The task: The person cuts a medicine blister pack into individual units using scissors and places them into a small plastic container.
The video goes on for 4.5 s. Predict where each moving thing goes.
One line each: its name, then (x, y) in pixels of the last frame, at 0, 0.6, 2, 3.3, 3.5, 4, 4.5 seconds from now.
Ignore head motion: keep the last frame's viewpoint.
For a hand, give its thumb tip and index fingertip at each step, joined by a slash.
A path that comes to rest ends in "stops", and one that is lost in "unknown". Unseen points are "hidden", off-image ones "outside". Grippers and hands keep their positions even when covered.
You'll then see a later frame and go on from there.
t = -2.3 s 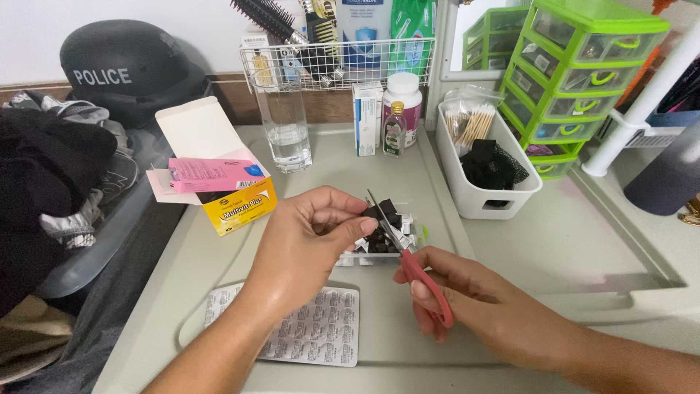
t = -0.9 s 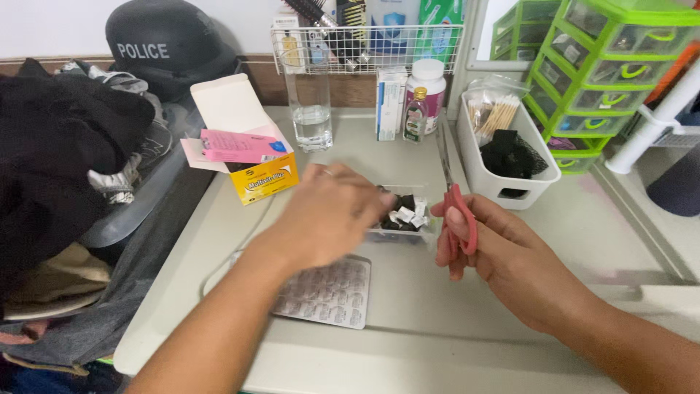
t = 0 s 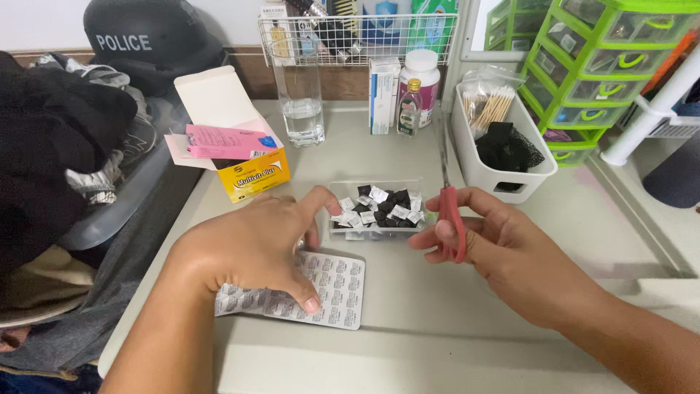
red-handled scissors: (447, 199) (458, 180) (450, 191) (424, 215) (419, 217) (420, 226) (419, 223)
black blister pack with foil back: (312, 289) (315, 225) (310, 120) (342, 124) (341, 125) (351, 135) (359, 143)
left hand: (310, 311)/(334, 213) (323, 215)/(310, 218) (336, 131)/(334, 114) (310, 118)/(317, 128) (309, 119)/(315, 126) (323, 124)/(329, 132) (333, 131)/(338, 139)
right hand: (435, 222)/(424, 209) (446, 196)/(438, 179) (499, 192)/(427, 211) (437, 239)/(417, 239) (426, 254)/(410, 228) (430, 267)/(412, 248) (427, 259)/(406, 240)

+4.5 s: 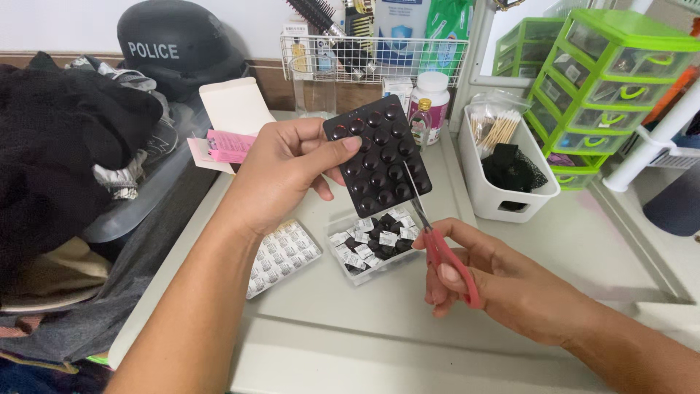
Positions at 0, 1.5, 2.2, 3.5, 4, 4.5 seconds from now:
black blister pack with foil back: (377, 155) (378, 149) (379, 150) (383, 161) (391, 173) (395, 182)
left hand: (354, 142)/(358, 150) (356, 135)/(360, 148) (356, 137)/(364, 145) (362, 149)/(367, 159) (372, 162)/(373, 172) (376, 171)/(373, 185)
right hand: (439, 271)/(417, 253) (433, 269)/(416, 245) (432, 271)/(412, 250) (432, 285)/(418, 268) (438, 275)/(424, 265) (438, 274)/(426, 265)

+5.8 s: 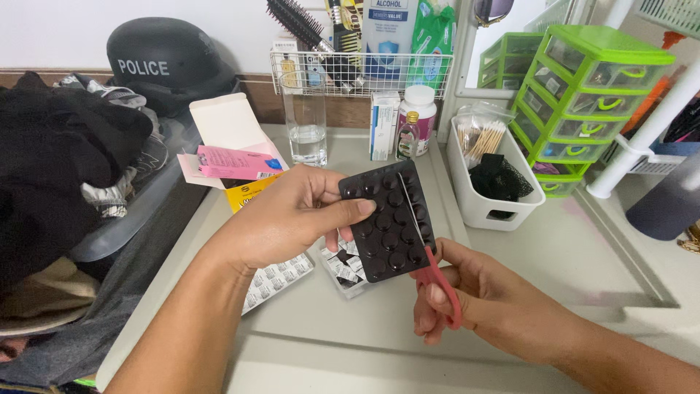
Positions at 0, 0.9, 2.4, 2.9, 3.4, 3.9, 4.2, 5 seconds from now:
red-handled scissors: (430, 260) (427, 253) (421, 261) (419, 260) (421, 259) (420, 258) (422, 256) (415, 263)
black blister pack with foil back: (387, 221) (389, 238) (391, 262) (389, 262) (391, 262) (392, 266) (391, 272) (362, 179)
left hand: (369, 209)/(372, 220) (374, 223)/(372, 239) (374, 247)/(365, 258) (373, 245)/(360, 258) (373, 245)/(356, 257) (375, 248)/(357, 260) (380, 254)/(359, 265) (343, 166)/(331, 195)
right hand: (430, 289)/(413, 280) (433, 283)/(409, 235) (426, 283)/(404, 253) (421, 285)/(403, 251) (423, 281)/(409, 248) (425, 281)/(405, 253) (425, 278)/(414, 247) (421, 291)/(408, 236)

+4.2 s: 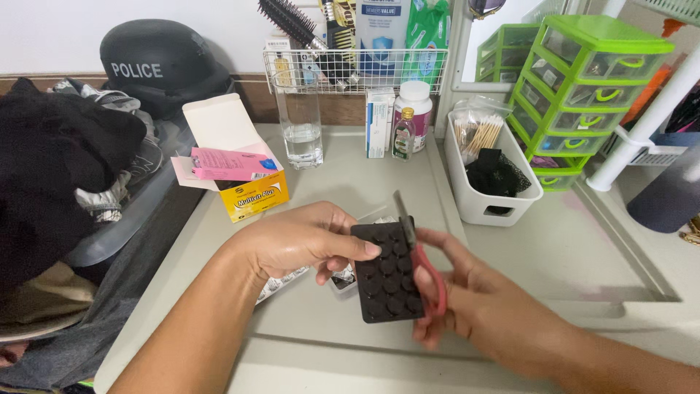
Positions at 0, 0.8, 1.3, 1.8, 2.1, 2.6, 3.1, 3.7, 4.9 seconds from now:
red-handled scissors: (419, 254) (411, 262) (410, 260) (410, 265) (410, 266) (410, 264) (412, 259) (414, 263) (418, 255)
black blister pack with foil back: (387, 271) (356, 178) (359, 183) (359, 183) (359, 185) (368, 198) (376, 209) (378, 212) (388, 237)
left hand: (375, 253)/(355, 265) (337, 165)/(326, 195) (342, 167)/(331, 197) (344, 171)/(335, 200) (345, 171)/(336, 199) (354, 186)/(343, 213) (363, 196)/(349, 223) (364, 200)/(355, 224) (378, 221)/(371, 244)
right hand: (422, 276)/(411, 245) (416, 290)/(405, 234) (415, 291)/(404, 235) (411, 295)/(404, 246) (412, 301)/(403, 254) (413, 295)/(401, 258) (414, 291)/(404, 259) (412, 298)/(406, 264) (421, 282)/(402, 257)

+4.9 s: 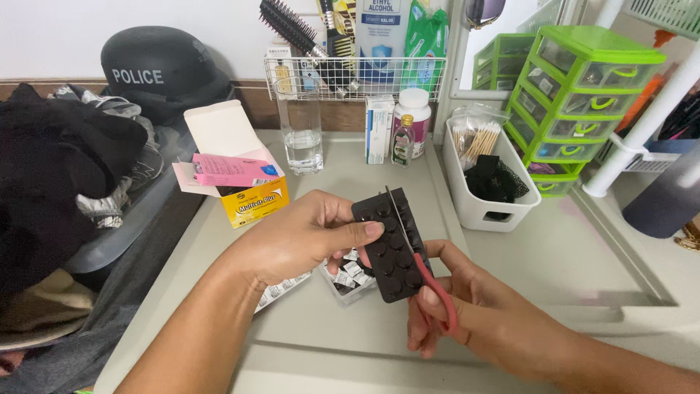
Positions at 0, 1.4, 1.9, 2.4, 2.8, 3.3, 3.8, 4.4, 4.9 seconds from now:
red-handled scissors: (419, 263) (412, 264) (416, 261) (414, 270) (410, 273) (411, 271) (409, 275) (410, 281) (410, 284)
black blister pack with foil back: (389, 245) (389, 259) (378, 261) (347, 183) (359, 192) (360, 195) (360, 197) (360, 200) (363, 208)
left hand: (380, 229)/(372, 251) (379, 244)/(374, 262) (373, 242)/(359, 260) (332, 170)/(322, 198) (343, 178)/(331, 201) (345, 181)/(336, 203) (344, 183)/(338, 206) (346, 183)/(339, 207) (353, 195)/(348, 215)
right hand: (423, 290)/(403, 265) (419, 287)/(421, 278) (416, 284)/(419, 277) (421, 289)/(411, 296) (420, 307)/(408, 298) (410, 291)/(404, 292) (418, 306)/(395, 292) (412, 321)/(398, 308) (410, 323)/(396, 315)

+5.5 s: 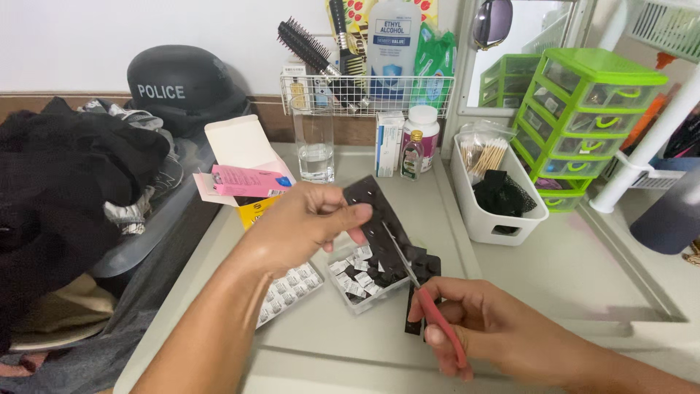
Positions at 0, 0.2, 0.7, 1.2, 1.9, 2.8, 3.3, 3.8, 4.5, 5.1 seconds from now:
red-handled scissors: (423, 294) (424, 292) (425, 290) (427, 291) (425, 286) (423, 274) (420, 276) (428, 266) (479, 226) (485, 221)
black blister pack with foil back: (377, 223) (384, 229) (388, 234) (394, 240) (399, 250) (403, 259) (392, 266) (359, 209) (377, 279) (399, 298)
blister strip with foil back: hidden hidden hidden hidden hidden hidden (408, 279) (408, 279) (406, 267) (404, 255)
left hand: (369, 210)/(367, 227) (375, 217)/(370, 234) (378, 225)/(372, 242) (384, 227)/(376, 246) (391, 234)/(384, 253) (394, 245)/(393, 258) (398, 252)/(388, 272) (341, 194)/(348, 180) (373, 274)/(384, 273) (391, 283)/(416, 267)
right hand: (420, 335)/(415, 332) (426, 330)/(409, 323) (428, 329)/(418, 325) (427, 327)/(414, 324) (426, 320)/(408, 318) (435, 296)/(413, 287) (427, 305)/(416, 297) (441, 293)/(411, 271) (475, 249)/(462, 222) (480, 241)/(468, 215)

